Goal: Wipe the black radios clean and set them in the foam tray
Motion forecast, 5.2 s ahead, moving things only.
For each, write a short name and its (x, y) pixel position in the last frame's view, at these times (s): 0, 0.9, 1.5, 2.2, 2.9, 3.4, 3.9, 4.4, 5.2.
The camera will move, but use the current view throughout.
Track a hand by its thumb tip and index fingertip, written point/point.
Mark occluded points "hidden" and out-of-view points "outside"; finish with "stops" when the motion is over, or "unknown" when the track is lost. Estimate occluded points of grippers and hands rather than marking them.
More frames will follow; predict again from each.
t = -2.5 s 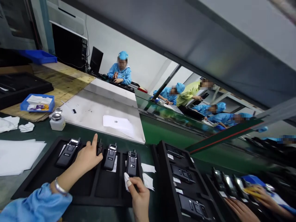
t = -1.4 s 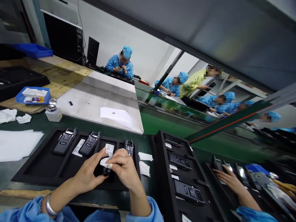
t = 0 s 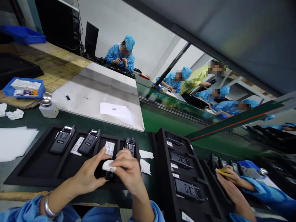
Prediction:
black radio: (108, 171) (108, 168) (104, 170) (105, 170) (105, 170) (108, 143) (109, 146) stops
black radio: (130, 147) (130, 147) (130, 147) (130, 147) (130, 147) (130, 147) (133, 152) (135, 165) (134, 176)
white wipe: (109, 166) (117, 163) (122, 165) (121, 165) (122, 165) (125, 166) (134, 173) (155, 175) (140, 164)
right hand: (114, 162)/(111, 162) (118, 163)/(116, 165) (124, 167)/(121, 166) (123, 167)/(121, 166) (124, 167)/(121, 166) (127, 168)/(124, 166) (136, 175)/(133, 173) (153, 178)/(151, 176) (141, 166)/(141, 166)

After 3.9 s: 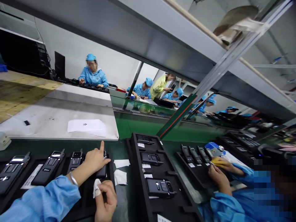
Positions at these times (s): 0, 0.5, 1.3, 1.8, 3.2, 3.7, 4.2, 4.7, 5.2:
black radio: (102, 165) (99, 179) (97, 193) (98, 191) (94, 191) (95, 187) (102, 162) (95, 163) (95, 163)
white wipe: (97, 188) (117, 183) (100, 176) (100, 171) (113, 180) (112, 185) (115, 189) (110, 159) (99, 153)
left hand: (107, 156)/(102, 141) (96, 185)/(99, 157) (90, 200)/(95, 165) (91, 198)/(96, 164) (89, 198)/(93, 166) (91, 195)/(95, 165) (104, 166)/(99, 143) (91, 195)/(103, 179) (90, 192)/(104, 178)
right hand: (100, 190)/(96, 188) (115, 187)/(113, 186) (101, 177)/(101, 178) (101, 172)/(100, 172) (116, 181)/(116, 182) (117, 184)/(117, 185) (119, 190)/(119, 188) (112, 162)/(110, 160) (103, 156)/(99, 157)

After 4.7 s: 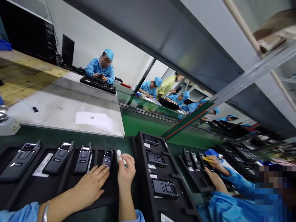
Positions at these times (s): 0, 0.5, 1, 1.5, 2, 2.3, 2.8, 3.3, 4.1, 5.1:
white wipe: (119, 156) (107, 148) (116, 151) (108, 149) (106, 150) (116, 155) (82, 153) (81, 150) (84, 148) hidden
left hand: (99, 188)/(111, 174) (97, 185)/(111, 173) (97, 185)/(111, 174) (98, 184)/(111, 174) (98, 184)/(111, 173) (97, 185)/(111, 174) (80, 193)/(92, 176) (77, 190)/(91, 177) (77, 190)/(87, 181) (79, 190)/(88, 181)
right hand: (121, 159)/(119, 157) (111, 152)/(107, 152) (117, 150)/(114, 150) (110, 152)/(109, 153) (110, 151)/(108, 153) (119, 154)/(117, 157) (85, 148)/(83, 150) (87, 148)/(85, 149) (87, 150)/(84, 147) unknown

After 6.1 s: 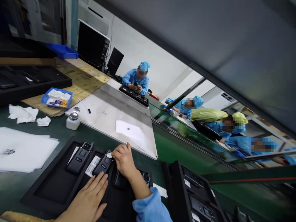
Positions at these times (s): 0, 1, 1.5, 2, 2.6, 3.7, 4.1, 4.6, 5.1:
white wipe: (110, 155) (115, 157) (113, 160) (78, 145) (85, 148) (89, 152) (74, 156) (73, 165) (69, 168)
left hand: (102, 198)/(110, 182) (102, 196)/(110, 182) (101, 196)/(111, 181) (75, 191)/(79, 173) (75, 190)/(80, 174) (73, 191)/(76, 180) (73, 192)/(76, 180) (71, 193)/(77, 179) (68, 194)/(75, 181)
right hand: (114, 155)/(109, 156) (117, 156)/(111, 158) (118, 160)/(112, 161) (86, 146)/(80, 147) (88, 146)/(82, 147) (94, 153)/(89, 154) (79, 160)/(74, 160) (79, 163)/(73, 163) (79, 168)/(72, 169)

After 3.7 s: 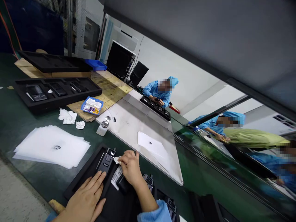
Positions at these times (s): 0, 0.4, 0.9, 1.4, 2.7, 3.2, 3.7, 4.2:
white wipe: (117, 160) (104, 160) (103, 170) (100, 172) (124, 181) (142, 192) (149, 193) (147, 200)
left hand: (102, 196)/(104, 186) (102, 197)/(105, 185) (100, 198)/(105, 184) (98, 197)/(104, 186) (120, 217)/(124, 197) (119, 217)/(123, 199) outside/(145, 217) outside/(142, 218)
right hand: (121, 162)/(117, 162) (108, 166)/(104, 165) (108, 168)/(103, 167) (108, 174)/(102, 174) (131, 183)/(125, 180) (147, 197)/(142, 195) (155, 202)/(150, 198) (152, 202)/(145, 197)

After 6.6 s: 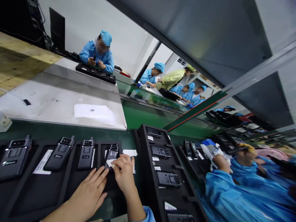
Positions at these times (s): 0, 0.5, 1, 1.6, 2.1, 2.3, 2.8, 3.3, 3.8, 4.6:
white wipe: (111, 163) (114, 158) (106, 159) (124, 160) (129, 150) stops
white wipe: (134, 168) (134, 168) (134, 168) (131, 165) (128, 163) (127, 163) (129, 166) (104, 183) (88, 187) (74, 202)
left hand: (105, 190)/(108, 179) (104, 189)/(107, 179) (104, 189)/(108, 179) (105, 189)/(108, 180) (104, 188)/(108, 180) (105, 189)/(108, 180) (104, 189)/(108, 180) (101, 184)/(103, 169) (74, 182)/(85, 180) (55, 204)/(72, 184)
right hand: (116, 162)/(110, 162) (118, 163)/(113, 162) (112, 163)/(107, 162) (129, 163)/(125, 161) (134, 170)/(132, 162) (131, 173)/(130, 164) (134, 166)/(130, 161) (106, 182)/(103, 180) (98, 189)/(89, 191) (63, 199)/(70, 196)

